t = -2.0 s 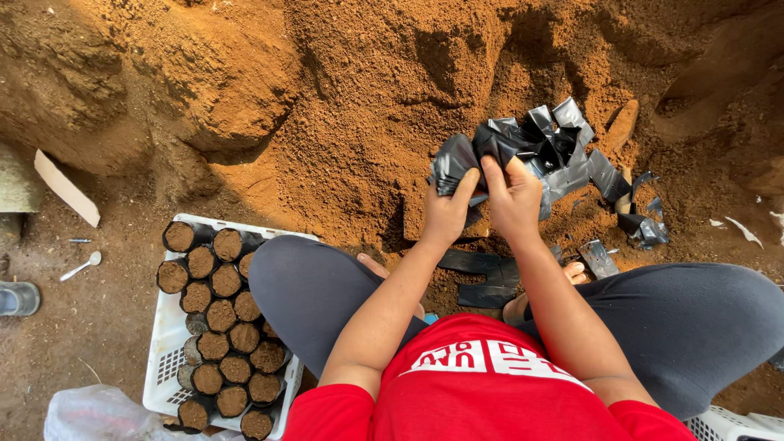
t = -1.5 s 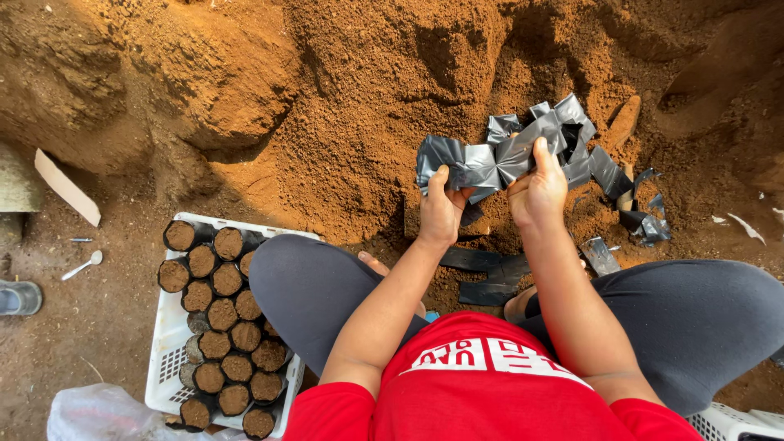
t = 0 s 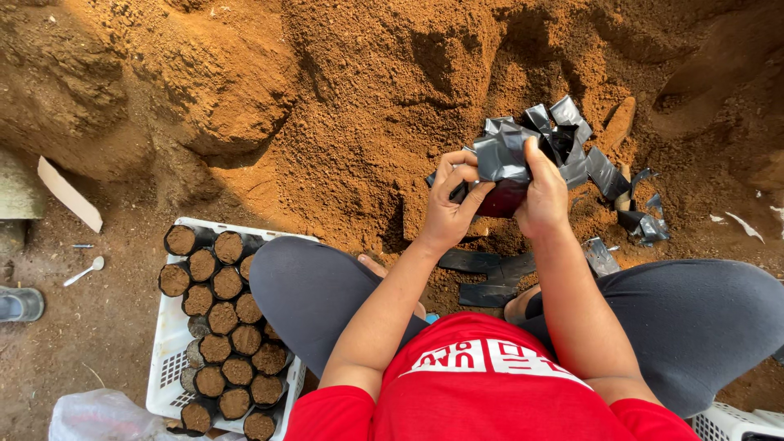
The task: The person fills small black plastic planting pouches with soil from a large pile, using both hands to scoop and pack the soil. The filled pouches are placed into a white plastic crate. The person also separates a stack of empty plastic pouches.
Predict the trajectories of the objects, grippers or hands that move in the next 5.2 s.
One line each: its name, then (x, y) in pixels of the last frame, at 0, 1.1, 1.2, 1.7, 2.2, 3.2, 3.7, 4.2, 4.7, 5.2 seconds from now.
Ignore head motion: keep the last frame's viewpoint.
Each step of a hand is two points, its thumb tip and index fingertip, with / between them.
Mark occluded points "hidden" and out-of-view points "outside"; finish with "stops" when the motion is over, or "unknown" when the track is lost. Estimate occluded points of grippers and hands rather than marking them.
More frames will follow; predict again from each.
stack of black plastic pouches: (490, 178) (449, 189) (439, 186) (440, 164) (447, 161) (436, 181) (426, 176) (463, 161) (504, 176) (487, 173)
black plastic pouch: (508, 154) (583, 143) (583, 143) (583, 143) hidden hidden hidden hidden hidden hidden
black plastic pouch: hidden hidden (463, 172) (521, 151) (549, 140) (556, 161) (611, 135) (593, 139) stops
left hand: (495, 185)/(484, 184) (422, 155)/(451, 132) (407, 153)/(437, 125) (425, 163)/(442, 132) (427, 159)/(438, 130) (414, 182)/(427, 134) (395, 183)/(405, 133) (429, 163)/(419, 135) (493, 193)/(497, 184) (475, 177)/(486, 183)
right hand: (539, 141)/(513, 142) (466, 174)/(462, 176) (481, 162)/(468, 162) (550, 148)/(536, 146) (578, 132)/(565, 127) (517, 190)/(534, 158) (559, 153)/(583, 138) (525, 175)/(525, 167) (520, 179)/(526, 181) (505, 179)/(517, 174)

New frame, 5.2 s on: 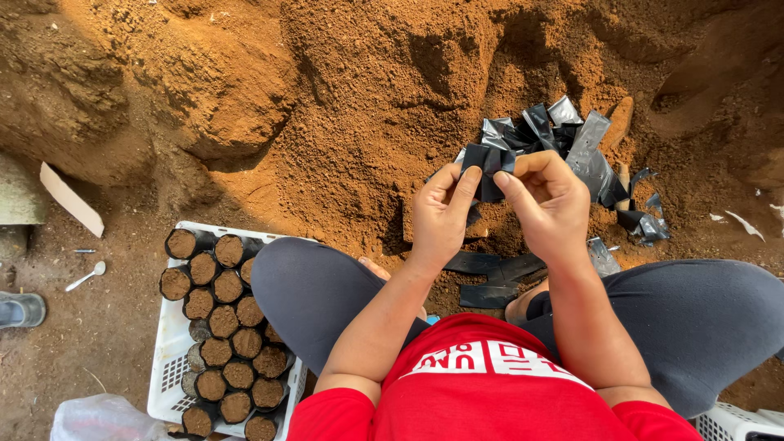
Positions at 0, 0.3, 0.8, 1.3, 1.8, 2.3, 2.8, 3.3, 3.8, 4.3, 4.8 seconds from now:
stack of black plastic pouches: (485, 172) (477, 174) (460, 169) (452, 176) (452, 177) (453, 174) (454, 181) (475, 177) (484, 186) (482, 182) (474, 181)
black plastic pouch: hidden (514, 168) (528, 152) (591, 176) stops
black plastic pouch: hidden hidden hidden (495, 144) (523, 146) (556, 125) stops
left hand: (474, 176)/(484, 181) (466, 176)/(477, 174) (454, 168)/(455, 165) (472, 176)/(464, 162) (447, 171)/(442, 157) (478, 176)/(472, 175) (466, 169)/(468, 169) (471, 172)/(474, 178) (475, 185)/(469, 186) (465, 181)/(470, 186) (467, 178)/(481, 158)
right hand: (503, 177)/(515, 172) (530, 163)/(530, 158) (554, 151)/(568, 137) (492, 174)/(513, 151) (543, 146)/(554, 131) (491, 175)/(493, 167) (470, 194)/(487, 179) (480, 190)/(495, 169) (511, 166)/(498, 173) (502, 164)/(497, 171) (509, 164)/(512, 149)

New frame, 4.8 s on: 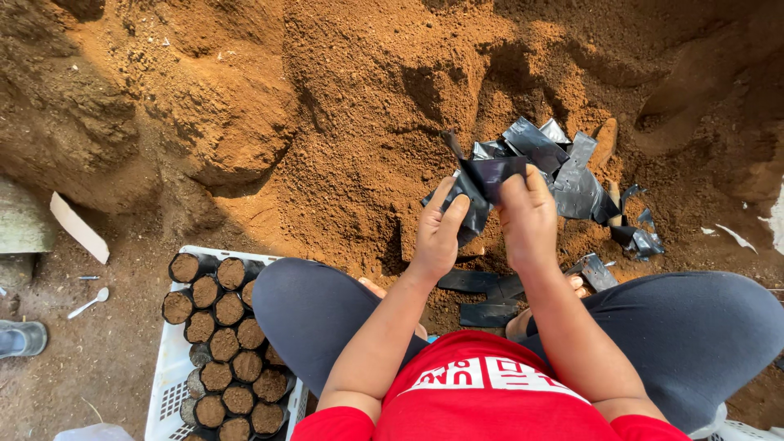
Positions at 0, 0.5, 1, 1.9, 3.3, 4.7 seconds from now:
black plastic pouch: (497, 175) (481, 181) (536, 180) (515, 133) stops
black plastic pouch: hidden hidden hidden hidden (502, 179) (504, 202)
left hand: (461, 199)/(474, 180) (475, 198)/(476, 193) (473, 210)/(480, 197) (454, 190)/(459, 206) (453, 199)/(467, 194) (475, 199)/(480, 197)
right hand: (500, 185)/(502, 172) (496, 192)/(503, 185) (512, 178)/(516, 175) (464, 218)/(475, 208) (504, 185)/(506, 173) (480, 214)/(513, 212)

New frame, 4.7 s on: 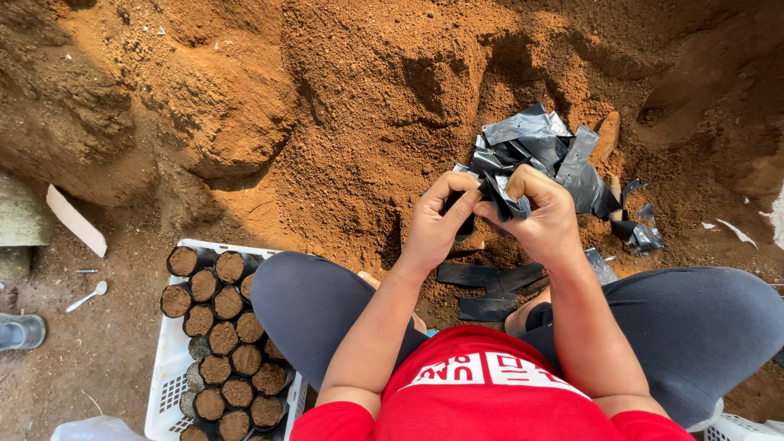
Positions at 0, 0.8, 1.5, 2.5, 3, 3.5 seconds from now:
stack of black plastic pouches: (463, 202) (461, 193) (448, 197) (453, 189) (461, 202) (467, 196)
black plastic pouch: (505, 198) (495, 196) (495, 197) (550, 169) (515, 156) (479, 142)
left hand: (476, 195)/(480, 193) (475, 196)/(478, 188) (468, 192)/(459, 180) (429, 175)/(431, 183) (440, 170)/(465, 158) (470, 189)/(476, 183)
right hand: (480, 210)/(514, 209) (510, 200)/(505, 184) (489, 207)/(498, 203) (582, 152)/(591, 170) (477, 223)/(493, 204) (473, 208)/(500, 204)

